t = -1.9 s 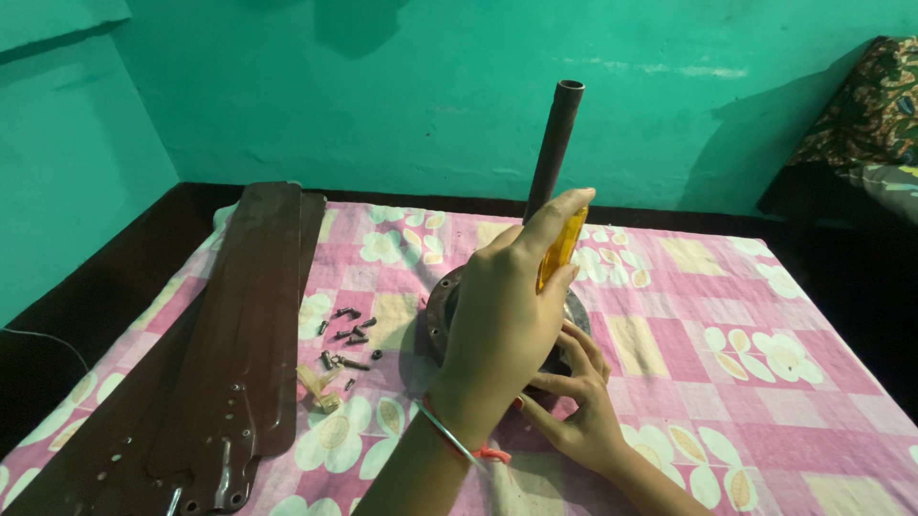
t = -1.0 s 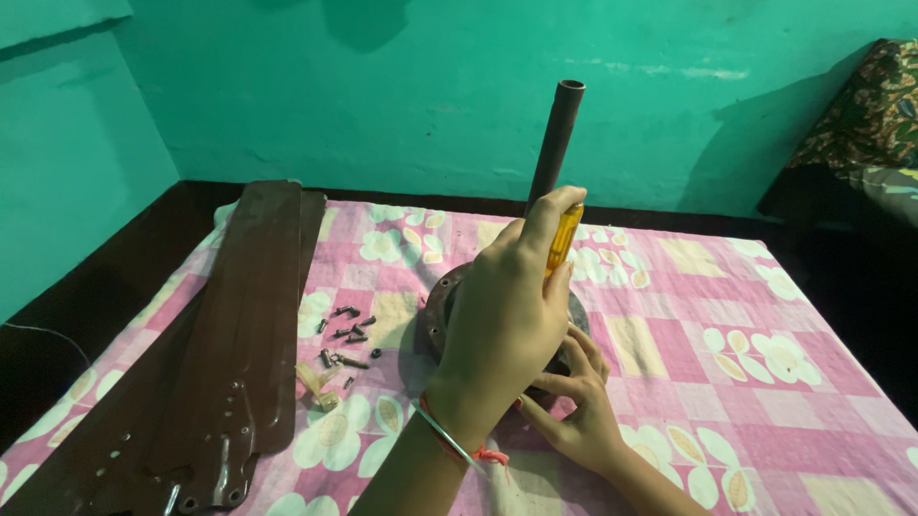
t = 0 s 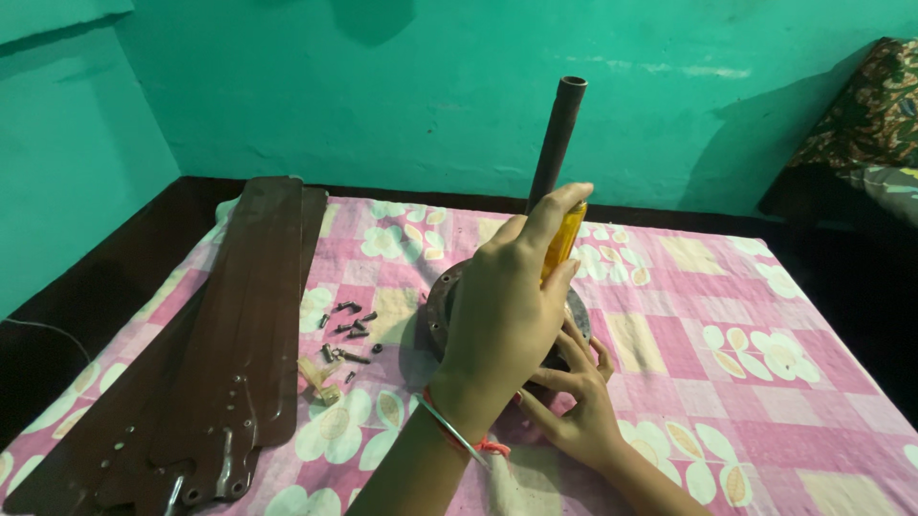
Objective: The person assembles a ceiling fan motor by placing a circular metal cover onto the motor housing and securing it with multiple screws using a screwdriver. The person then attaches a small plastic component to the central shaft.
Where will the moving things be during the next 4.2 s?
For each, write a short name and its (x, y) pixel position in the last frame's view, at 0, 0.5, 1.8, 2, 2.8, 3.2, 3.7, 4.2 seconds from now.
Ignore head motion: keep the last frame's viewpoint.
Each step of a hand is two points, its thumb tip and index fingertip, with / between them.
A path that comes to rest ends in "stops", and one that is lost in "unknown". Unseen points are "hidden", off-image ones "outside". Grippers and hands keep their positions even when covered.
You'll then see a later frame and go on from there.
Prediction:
yellow-handled screwdriver: (558, 249) (560, 245) (565, 249) (568, 245) (558, 245) (556, 249) (542, 252) (581, 271)
small metal screw: hidden hidden hidden hidden hidden hidden (518, 371) (532, 415)
left hand: (575, 253)/(580, 181) (573, 259)/(573, 175) (575, 265)/(583, 186) (578, 262)/(587, 178) (565, 264)/(562, 183) (568, 262)/(576, 178) (559, 259)/(565, 174) (591, 292)/(622, 202)

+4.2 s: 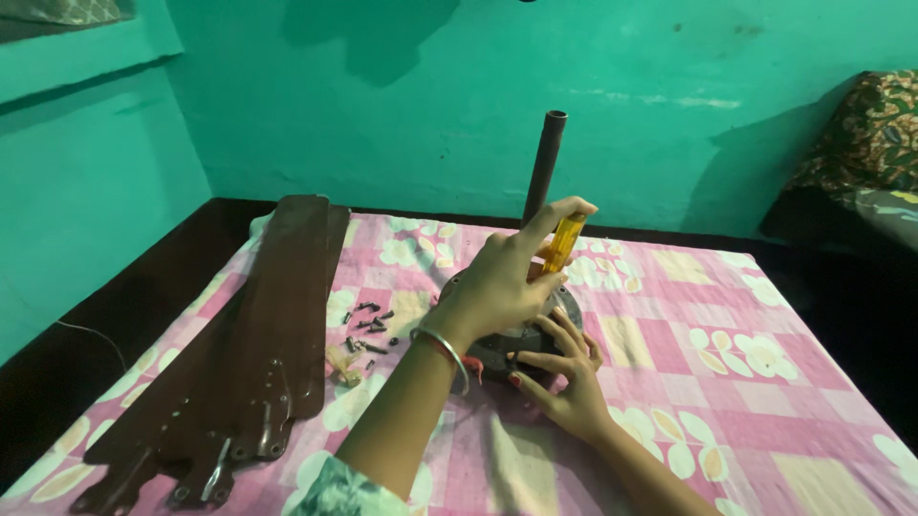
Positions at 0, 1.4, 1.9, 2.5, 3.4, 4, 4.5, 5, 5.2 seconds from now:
yellow-handled screwdriver: (556, 258) (531, 261) (512, 307) (500, 432) stops
small metal screw: (511, 355) (515, 343) (522, 333) stops
left hand: (566, 276)/(585, 202) (548, 276)/(544, 195) (520, 338)/(522, 305) (484, 389)/(482, 351) (478, 381)/(492, 363) (455, 360)/(466, 347) (442, 353)/(454, 338) (463, 361)/(482, 349) (434, 349)/(448, 331)
right hand: (515, 383)/(515, 360) (513, 385)/(513, 361) (530, 375)/(526, 358) (512, 389)/(515, 357) (545, 382)/(546, 354) (551, 377)/(541, 353) (530, 384)/(518, 360) (558, 374)/(560, 355) (533, 388)/(522, 364)

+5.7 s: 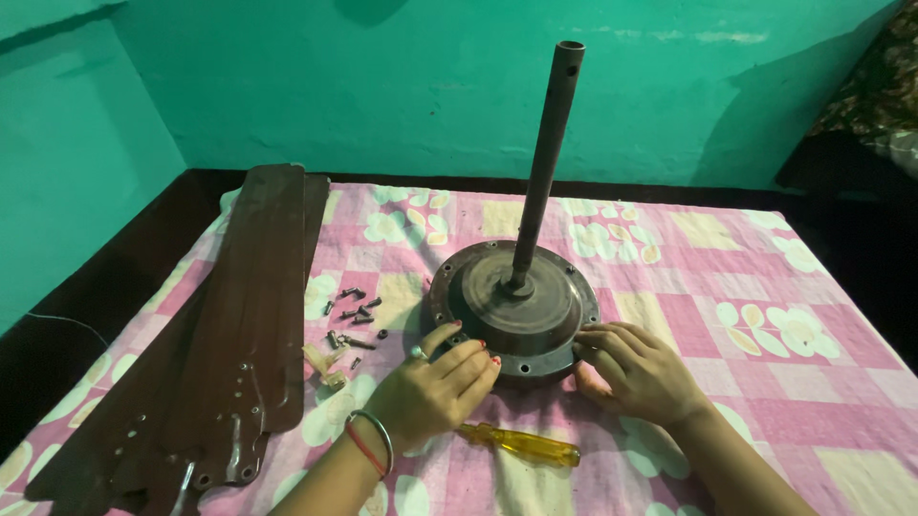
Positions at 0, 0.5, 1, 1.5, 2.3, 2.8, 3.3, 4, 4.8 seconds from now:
left hand: (471, 383)/(488, 366) (465, 367)/(476, 352) (479, 379)/(461, 341) (341, 327)/(337, 324) (406, 304)/(401, 303) (545, 368)/(537, 367) (545, 363)/(539, 364) (546, 366)/(540, 365) (511, 456)/(520, 432)
right hand: (578, 373)/(583, 348) (552, 388)/(550, 361) (557, 388)/(554, 358) (563, 396)/(560, 353) (558, 388)/(562, 340) (551, 393)/(565, 310) (549, 394)/(564, 311) (549, 395)/(564, 311) (565, 395)/(562, 346)

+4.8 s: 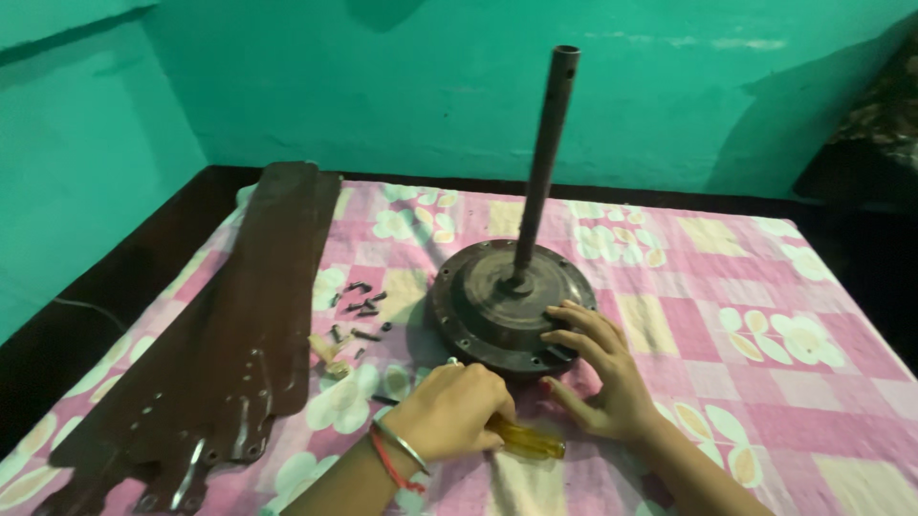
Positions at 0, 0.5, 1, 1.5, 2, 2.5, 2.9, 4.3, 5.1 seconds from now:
yellow-handled screwdriver: (509, 433) (470, 431) (470, 431) (470, 431) (470, 431) (470, 431) (476, 427) (568, 254) (575, 252)
small metal screw: (336, 333) (327, 330) (362, 288) (540, 348) (541, 353) (540, 358) (538, 357) hidden hidden
left hand: (495, 442)/(505, 420) (330, 312)/(318, 310) (369, 279)/(365, 264) (537, 350)/(535, 334) (538, 359)/(537, 343) (538, 362)/(536, 349) (469, 440)/(482, 409) (589, 270)/(580, 161) (588, 267)/(590, 160)

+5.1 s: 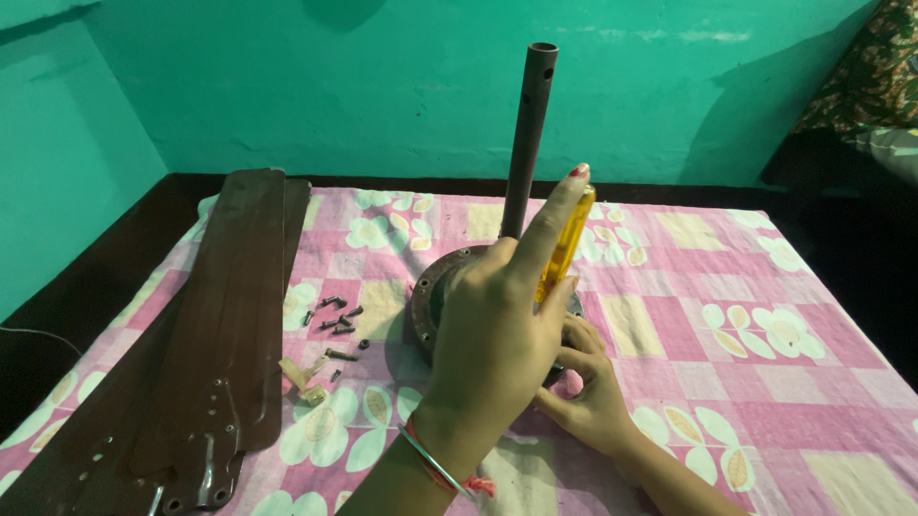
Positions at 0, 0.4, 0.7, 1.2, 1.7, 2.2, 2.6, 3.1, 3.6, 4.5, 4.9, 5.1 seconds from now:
yellow-handled screwdriver: (559, 261) (568, 260) (564, 256) (543, 256) (557, 251) (553, 249) (556, 252) (560, 251) (559, 241) (570, 247) stops
left hand: (574, 282)/(573, 174) (581, 287)/(584, 183) (579, 273)/(571, 174) (575, 263)/(554, 171) (574, 254)/(575, 163) (577, 256)/(565, 180) (573, 242)/(575, 161) (586, 260)/(571, 179) (570, 242)/(577, 158) (584, 267)/(585, 182) (582, 270)/(584, 176) (584, 267)/(587, 170)

